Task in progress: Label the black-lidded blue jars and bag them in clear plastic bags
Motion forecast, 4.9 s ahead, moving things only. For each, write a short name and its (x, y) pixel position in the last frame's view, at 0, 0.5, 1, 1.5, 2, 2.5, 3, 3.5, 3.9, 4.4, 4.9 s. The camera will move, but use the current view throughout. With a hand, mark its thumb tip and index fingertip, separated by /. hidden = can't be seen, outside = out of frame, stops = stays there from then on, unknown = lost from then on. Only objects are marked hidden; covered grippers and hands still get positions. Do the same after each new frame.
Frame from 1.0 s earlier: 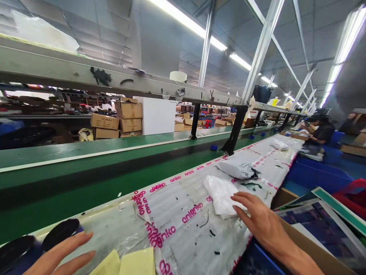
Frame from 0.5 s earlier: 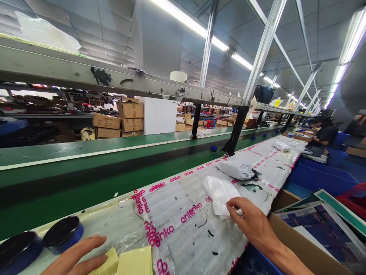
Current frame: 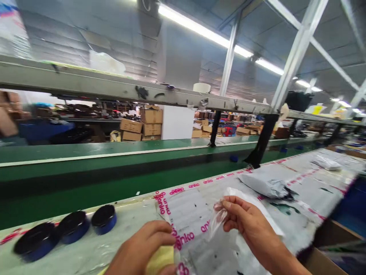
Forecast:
black-lidded blue jar: (104, 218) (104, 218) (104, 218) (104, 218) (104, 218) (104, 218) (104, 218) (103, 226) (108, 226) (118, 219) (119, 220)
clear plastic bag: (217, 220) (132, 249) (114, 227) (104, 226) (99, 215) (100, 196) (104, 204) (105, 220) (109, 222) (117, 214) (120, 216)
left hand: (178, 267)/(182, 246) (142, 233)/(133, 232) (103, 229)/(97, 231) (108, 225)/(107, 223) (73, 214)/(78, 207) (75, 207)/(80, 206) (75, 223)/(86, 225) (88, 233)/(90, 233) (94, 237)/(97, 234) (98, 237)/(105, 236) (94, 216)/(99, 223)
right hand: (221, 201)/(219, 205) (138, 220)/(139, 234) (127, 202)/(134, 208) (108, 204)/(114, 209) (114, 204)/(115, 205) (112, 194)/(115, 196) (120, 208)/(117, 213) (123, 223)/(115, 231) (125, 226)/(119, 231) (130, 223)/(127, 225) (135, 193)/(132, 194)

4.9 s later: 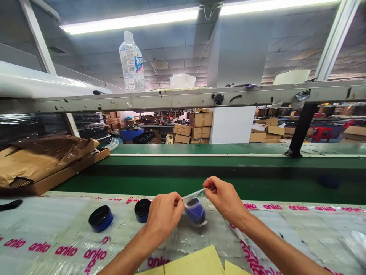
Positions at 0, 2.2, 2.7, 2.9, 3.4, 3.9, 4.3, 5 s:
black-lidded blue jar: (196, 212) (205, 219) stops
clear plastic bag: (195, 208) (205, 218) stops
clear plastic bag: hidden outside outside outside (293, 235) (184, 201) (163, 187) (163, 194)
right hand: (209, 192)/(205, 192) outside outside outside (291, 231)/(290, 241) (187, 192)/(190, 199) (176, 188)/(172, 190) (173, 200)/(172, 203)

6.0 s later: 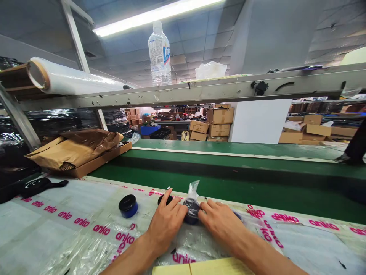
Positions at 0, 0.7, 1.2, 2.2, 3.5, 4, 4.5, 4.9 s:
black-lidded blue jar: (191, 211) (192, 205) (203, 212) (208, 219) stops
clear plastic bag: (192, 202) (193, 199) (203, 209) (208, 214) (206, 204) stops
clear plastic bag: hidden hidden hidden hidden outside hidden hidden (261, 230)
left hand: (180, 208)/(185, 214) (178, 207)/(185, 208) (186, 197)/(192, 197) (207, 217)/(207, 216) unknown
right hand: (206, 219)/(202, 220) (202, 209)/(203, 215) (222, 196)/(217, 196) (227, 211)/(223, 204) unknown

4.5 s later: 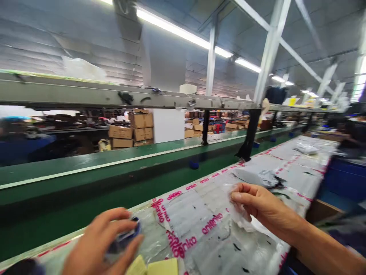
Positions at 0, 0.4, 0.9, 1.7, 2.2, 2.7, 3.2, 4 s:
black-lidded blue jar: (26, 269) (26, 269) (26, 269) (26, 269) outside outside outside outside
clear plastic bag: (238, 209) (100, 260) outside outside outside outside outside outside
left hand: (146, 241)/(140, 229) outside outside outside outside outside outside outside
right hand: (230, 195)/(235, 203) (106, 270)/outside (43, 247)/(43, 251) (37, 257)/(37, 260) outside outside (31, 269)/outside outside

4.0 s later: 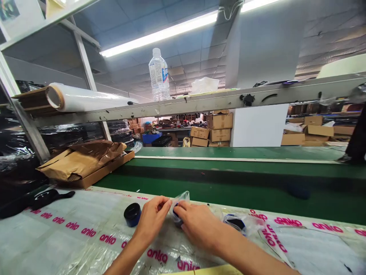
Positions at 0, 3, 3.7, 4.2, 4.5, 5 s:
black-lidded blue jar: (179, 213) hidden (194, 231) stops
black-lidded blue jar: (133, 214) (133, 214) (133, 214) (133, 214) (133, 214) (140, 217)
clear plastic bag: (180, 207) hidden (192, 231) stops
clear plastic bag: hidden outside (146, 213) (129, 193) (133, 206) (140, 214)
left hand: (172, 200)/(173, 208) outside/(254, 240) (129, 219)/(137, 218) (116, 199)/(119, 199) (120, 216)/(120, 219) (121, 233)/(126, 235)
right hand: (186, 222)/(176, 215) outside (159, 206)/(158, 211) (140, 192)/(141, 194) (144, 206)/(144, 207) (148, 221)/(145, 227)

